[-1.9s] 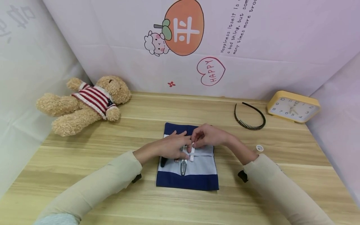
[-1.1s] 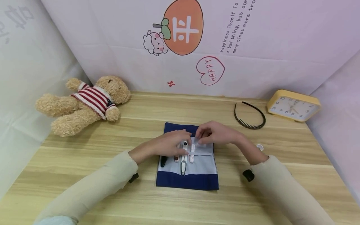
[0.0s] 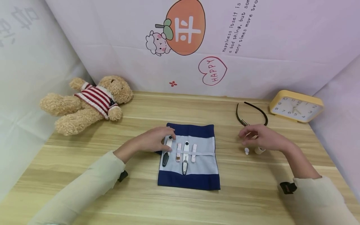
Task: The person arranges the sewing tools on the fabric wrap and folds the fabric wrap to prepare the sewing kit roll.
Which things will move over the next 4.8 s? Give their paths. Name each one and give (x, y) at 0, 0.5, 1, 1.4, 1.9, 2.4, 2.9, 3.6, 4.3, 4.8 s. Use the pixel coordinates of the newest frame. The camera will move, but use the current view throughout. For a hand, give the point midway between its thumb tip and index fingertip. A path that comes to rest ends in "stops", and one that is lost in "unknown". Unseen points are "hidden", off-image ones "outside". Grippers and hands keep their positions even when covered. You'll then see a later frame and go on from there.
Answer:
small white needle threader: (246, 151) (247, 150) (243, 145) (233, 132) (214, 128) (200, 129) (185, 132) (177, 139) stops
right hand: (244, 141) (248, 148) (248, 145) (239, 134) (219, 128) (203, 127) (189, 130) (182, 137) (179, 140) (178, 139)

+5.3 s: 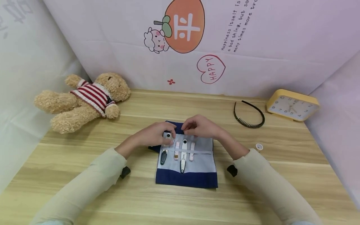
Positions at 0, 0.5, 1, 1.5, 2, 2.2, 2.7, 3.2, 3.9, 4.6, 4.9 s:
spool of beige thread: (259, 148) (259, 148) (259, 148) (259, 148) (258, 148) (258, 148) (256, 147) (230, 136) (207, 146) stops
left hand: (177, 142) (188, 139) (196, 140) (199, 146) (202, 149) (202, 151) (201, 155) (201, 154) (201, 155) (203, 154) (204, 153)
right hand: (187, 132) (205, 129) (229, 131) (249, 133) (254, 140) (255, 141) (256, 145) (232, 134) (210, 148) stops

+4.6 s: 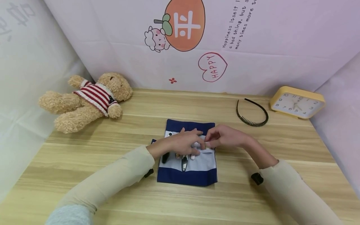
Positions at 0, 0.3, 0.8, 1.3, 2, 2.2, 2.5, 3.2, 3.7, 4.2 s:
spool of beige thread: (208, 146) (208, 146) (207, 148) (206, 151) (206, 155) stops
left hand: (205, 153) (206, 152) (206, 151) (205, 150) (187, 128) (177, 124) (172, 122) (176, 122) (179, 119) (163, 129)
right hand: (209, 145) (210, 145) (211, 146) (210, 147) (215, 147) (218, 154) (220, 163) (212, 177) (210, 170) (222, 135)

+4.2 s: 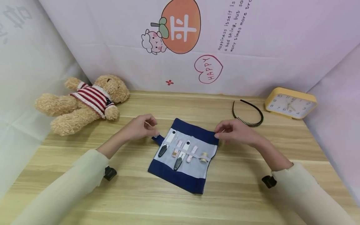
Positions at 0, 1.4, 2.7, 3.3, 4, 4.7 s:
navy and light blue fabric wrap: (185, 154) (185, 147) (182, 140) (181, 140) (182, 137) (183, 134)
left hand: (161, 130) (155, 142) (162, 115) (168, 156) (165, 149) (169, 139)
right hand: (219, 136) (225, 143) (217, 163) (209, 164) (210, 153) (208, 142)

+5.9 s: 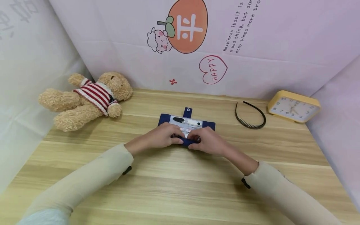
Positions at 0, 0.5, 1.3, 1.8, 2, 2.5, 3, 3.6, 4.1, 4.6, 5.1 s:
navy and light blue fabric wrap: (186, 133) (186, 131) (187, 128) (187, 127) stops
left hand: (188, 141) (188, 138) (188, 130) (187, 127) (187, 128) (187, 125) (188, 124) (188, 124) (187, 124) (187, 124) (188, 120)
right hand: (191, 144) (193, 137) (193, 130) (191, 130) (192, 128) (193, 126) (194, 123) (194, 109) (191, 115) (191, 119) (190, 122)

